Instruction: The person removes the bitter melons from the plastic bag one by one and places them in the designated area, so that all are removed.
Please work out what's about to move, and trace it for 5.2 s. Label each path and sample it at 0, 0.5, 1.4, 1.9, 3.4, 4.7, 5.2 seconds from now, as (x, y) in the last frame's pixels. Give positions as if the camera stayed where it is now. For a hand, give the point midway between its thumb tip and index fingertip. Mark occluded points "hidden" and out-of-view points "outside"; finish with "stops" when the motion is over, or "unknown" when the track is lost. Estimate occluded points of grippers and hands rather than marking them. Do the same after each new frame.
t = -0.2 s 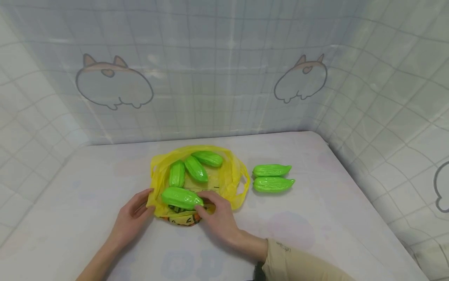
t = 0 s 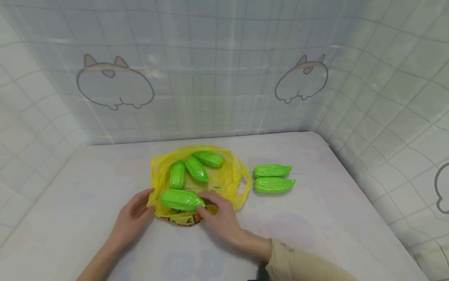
green bitter melon: (182, 200) (190, 200) (214, 201) (226, 201) (268, 200) (276, 201) (276, 201)
right hand: (190, 204) (201, 203) (224, 203) (236, 202) (279, 200) (284, 199) (287, 198)

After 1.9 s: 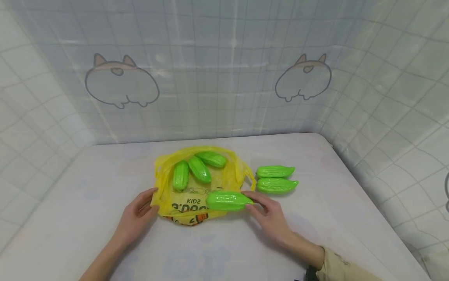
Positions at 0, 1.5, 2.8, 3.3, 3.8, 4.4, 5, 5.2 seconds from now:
green bitter melon: (229, 201) (271, 200) (279, 201) stops
right hand: (239, 202) (282, 201) (287, 200) (289, 199) (295, 195) (283, 198) (263, 203) (258, 204)

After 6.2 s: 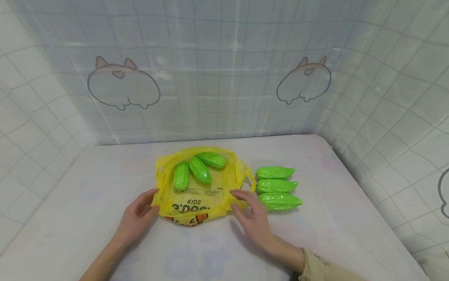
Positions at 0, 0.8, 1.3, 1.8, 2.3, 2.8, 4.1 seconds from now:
right hand: (226, 202) (208, 188) (202, 181) (199, 178) (200, 179) (202, 178) (204, 178)

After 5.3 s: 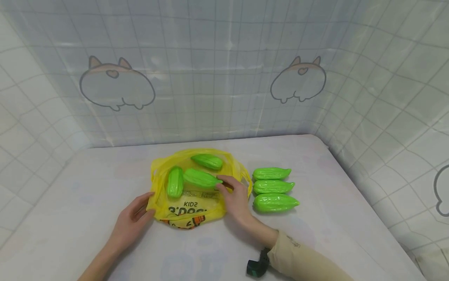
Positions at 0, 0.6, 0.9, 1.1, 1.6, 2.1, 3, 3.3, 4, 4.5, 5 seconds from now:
green bitter melon: (201, 179) (206, 181) (212, 181) (216, 182) (230, 182) (244, 181) (272, 174) (281, 173) (299, 170) (310, 169) (311, 174)
right hand: (210, 181) (216, 183) (223, 183) (227, 183) (242, 182) (256, 180) (284, 175) (294, 174) (312, 171) (324, 170) (324, 175)

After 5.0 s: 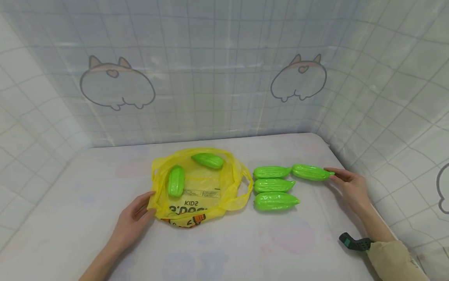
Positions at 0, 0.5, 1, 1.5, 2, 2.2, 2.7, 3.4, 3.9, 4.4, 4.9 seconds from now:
right hand: (325, 173) (323, 172) (324, 170) (325, 169) (327, 168) (329, 166) (321, 165) (281, 166) (264, 169) (252, 170) (229, 172)

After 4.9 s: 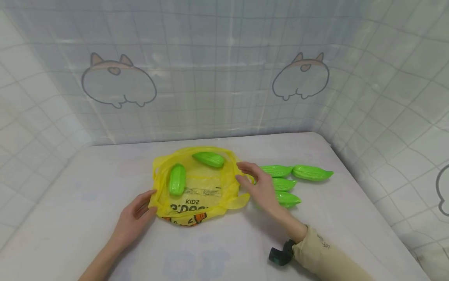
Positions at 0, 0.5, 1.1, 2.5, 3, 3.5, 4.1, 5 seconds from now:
green bitter melon: (210, 159) (210, 159) (210, 159) (209, 159) (208, 160) (205, 161) (206, 168) (214, 178)
right hand: (231, 172) (215, 170) (210, 162) (210, 162) (210, 163) (207, 165) (209, 170) (221, 179)

